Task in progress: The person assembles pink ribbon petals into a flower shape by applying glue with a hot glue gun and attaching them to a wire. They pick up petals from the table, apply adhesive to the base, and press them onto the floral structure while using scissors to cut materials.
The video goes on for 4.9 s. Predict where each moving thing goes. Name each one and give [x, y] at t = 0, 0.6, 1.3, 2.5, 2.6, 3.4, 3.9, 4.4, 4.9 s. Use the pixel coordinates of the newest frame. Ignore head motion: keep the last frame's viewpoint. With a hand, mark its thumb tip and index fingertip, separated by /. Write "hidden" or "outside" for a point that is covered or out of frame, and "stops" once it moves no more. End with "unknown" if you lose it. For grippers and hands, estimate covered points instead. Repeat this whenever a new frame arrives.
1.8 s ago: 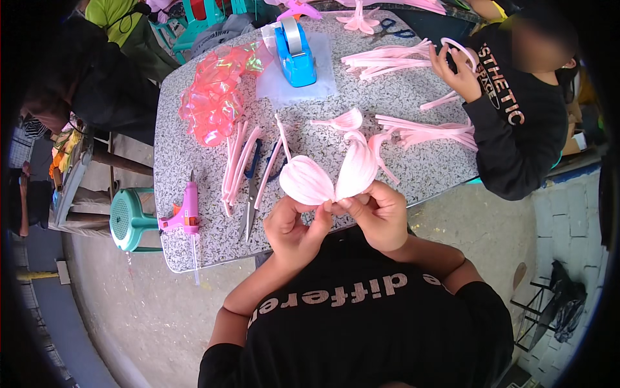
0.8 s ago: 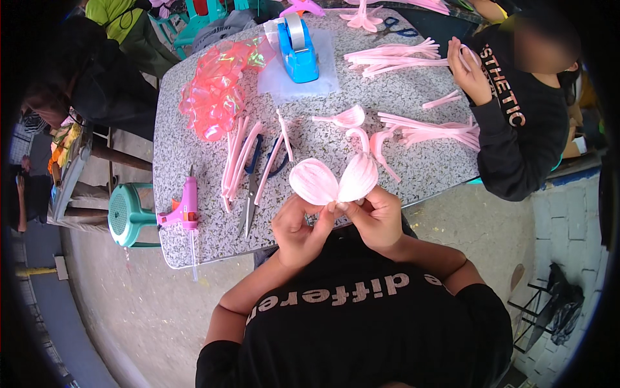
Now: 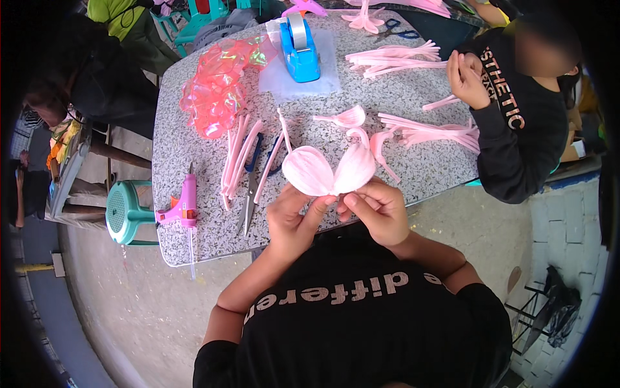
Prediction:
joined pair of pink petals: [330, 175] [330, 181] [325, 172] [337, 200] [336, 200] [337, 175] [336, 183] [337, 183] [323, 167]
left hand: [332, 202]/[326, 192] [326, 201]/[323, 194] [323, 195]/[322, 186] [327, 213]/[334, 208] [326, 212]/[334, 206] [330, 204]/[327, 193] [326, 206]/[323, 200] [330, 207]/[329, 204] [323, 190]/[322, 176]
right hand: [348, 200]/[342, 190] [376, 152]/[360, 158] [366, 182]/[350, 176] [376, 208]/[355, 211] [378, 209]/[355, 212] [344, 200]/[341, 184] [345, 206]/[344, 199] [346, 200]/[347, 194] [336, 198]/[334, 186]

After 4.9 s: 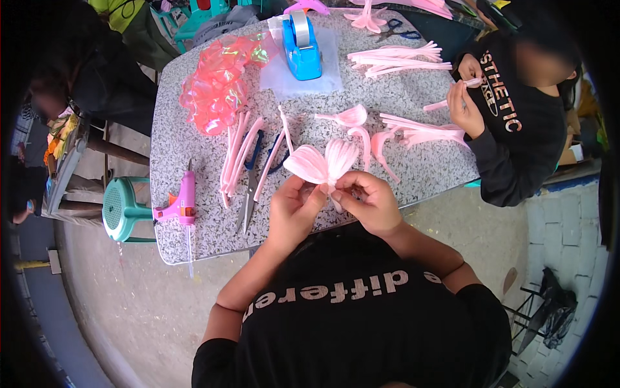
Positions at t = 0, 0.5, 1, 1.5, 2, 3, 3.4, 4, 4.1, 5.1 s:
joined pair of pink petals: [325, 166] [314, 167] [325, 178] [328, 184] [331, 172] [334, 157] [324, 146] [326, 131] [323, 138] [321, 150]
left hand: [324, 189]/[322, 175] [328, 187]/[326, 182] [334, 196]/[323, 186] [346, 199]/[338, 192] [342, 195]/[334, 186] [341, 180]/[340, 175] [338, 175]/[336, 169] [316, 196]/[312, 199] [310, 195]/[306, 200] [373, 163]/[364, 159]
right hand: [336, 196]/[334, 185] [336, 198]/[333, 192] [348, 198]/[350, 172] [336, 201]/[333, 197] [356, 200]/[349, 179] [345, 191]/[347, 184] [341, 176]/[342, 171] [337, 168]/[341, 163] [334, 171]/[338, 166] [384, 161]/[381, 152]

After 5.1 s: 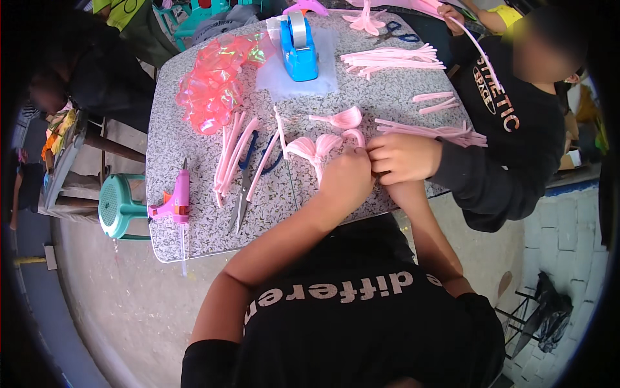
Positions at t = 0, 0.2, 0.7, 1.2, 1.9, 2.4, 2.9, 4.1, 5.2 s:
single pink petal: [356, 139] [352, 145] [339, 165] [262, 179] [312, 188] [309, 193] [306, 193] [359, 165] [359, 165]
single pink petal: hidden hidden [363, 169] [380, 161] [349, 190] [345, 187] [348, 181] [375, 143] [372, 144]
left hand: [365, 165]/[357, 161] [364, 164]/[358, 159] [347, 188]/[349, 185] [301, 194]/[292, 185] [326, 218]/[318, 203] [327, 219]/[318, 194] [325, 215]/[315, 190] [312, 167]/[302, 165] [311, 176]/[308, 177]
right hand: [377, 163]/[374, 154] [385, 163]/[383, 153] [361, 189]/[363, 190] [365, 189]/[367, 178] [338, 213]/[337, 202] [339, 212]/[338, 202] [342, 207]/[339, 196] [377, 166]/[379, 160] [384, 171]/[388, 164]

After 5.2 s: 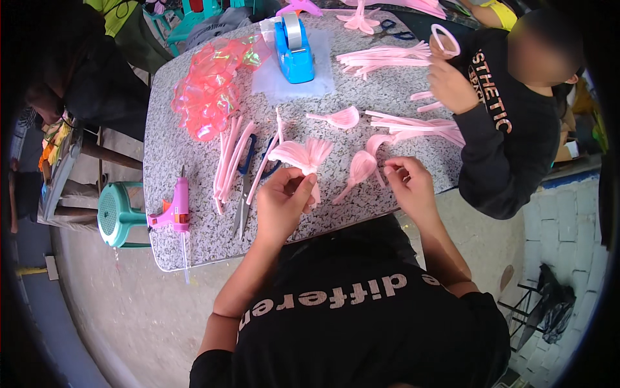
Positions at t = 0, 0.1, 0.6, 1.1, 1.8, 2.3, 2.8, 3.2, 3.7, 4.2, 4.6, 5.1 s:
joined pair of pink petals: [304, 157] [307, 157] [322, 173] [343, 166] [364, 141] [351, 147] [376, 174] [371, 190] [367, 185] [353, 192] [357, 193] [361, 187]
pink-tipped green wire stem: [280, 131] [280, 131] [280, 131] [293, 119] [261, 103] [339, 196] [363, 223] [360, 231] [356, 225] [348, 230] [359, 241] [354, 228]
left hand: [312, 179]/[308, 181] [313, 179]/[309, 180] [324, 201]/[320, 191] [298, 120]/[289, 119] [266, 110]/[270, 109] [329, 205]/[325, 196] [344, 219]/[342, 209] [345, 225]/[343, 215] [339, 222]/[338, 214] [336, 228]/[332, 224] [339, 233]/[339, 228] [337, 227]/[334, 222]
right hand: [385, 172]/[389, 164] [377, 176]/[387, 167] [328, 195]/[325, 185] [352, 187]/[350, 182] [368, 161]/[365, 161] [351, 187]/[353, 175] [367, 205]/[369, 191] [367, 218]/[364, 202] [362, 211]/[361, 194] [350, 224]/[354, 209] [354, 225]/[354, 213] [352, 219]/[351, 209]

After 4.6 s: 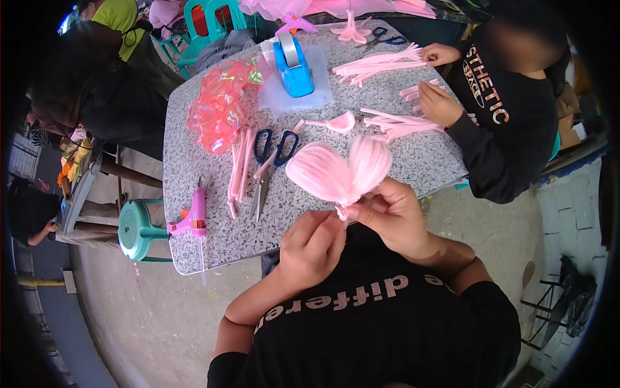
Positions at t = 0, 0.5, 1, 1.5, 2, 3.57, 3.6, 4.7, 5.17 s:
joined pair of pink petals: [341, 175] [347, 171] [339, 167] [350, 182] [347, 195] [342, 145] [342, 145] [332, 131] [329, 126]
pink-tipped green wire stem: [342, 212] [340, 203] [338, 199] [345, 214] [342, 224] [343, 197] [343, 197] [292, 158] [286, 160]
left hand: [339, 223]/[337, 217] [338, 219]/[334, 212] [333, 216]/[331, 210] [341, 226]/[330, 216] [340, 228]/[336, 223] [341, 215]/[335, 211] [341, 215]/[336, 211] [290, 168]/[291, 169] [201, 223]/[173, 215]
right hand: [350, 212]/[350, 201] [349, 208]/[347, 199] [349, 204]/[347, 195] [347, 217]/[345, 206] [354, 220]/[349, 210] [349, 181]/[339, 176] [349, 181]/[338, 175] [333, 155]/[333, 151] [328, 153]/[330, 148]

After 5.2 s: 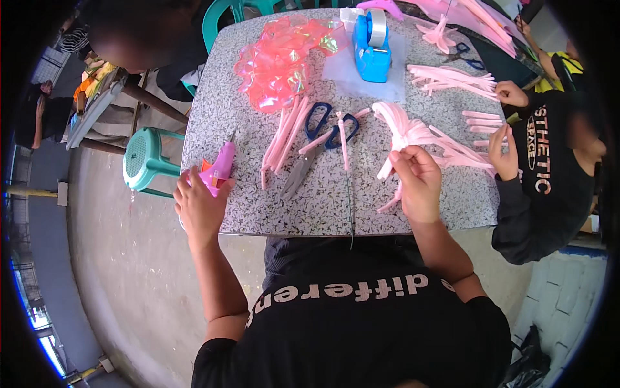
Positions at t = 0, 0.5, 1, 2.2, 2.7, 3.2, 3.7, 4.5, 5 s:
joined pair of pink petals: [402, 131] [388, 136] [373, 139] [371, 142] [371, 142] [370, 143] [372, 142] [385, 140] [430, 145]
pink hot glue gun: [219, 169] [220, 175] [200, 210] [325, 210] [322, 208] [325, 211] [325, 213] [208, 159] [212, 161]
left hand: [226, 182]/[197, 166] [198, 192]/[206, 161] [210, 214]/[202, 196] [320, 221]/[315, 202] [317, 222]/[313, 206] [318, 224]/[314, 205] [315, 226]/[314, 208] [217, 175]/[194, 162] [204, 186]/[198, 162]
right hand: [392, 158]/[394, 153] [382, 166]/[383, 157] [371, 172]/[372, 162] [366, 178]/[370, 167] [366, 176]/[369, 170] [367, 178]/[369, 170] [368, 176]/[370, 170] [384, 172]/[382, 161] [427, 179]/[428, 170]

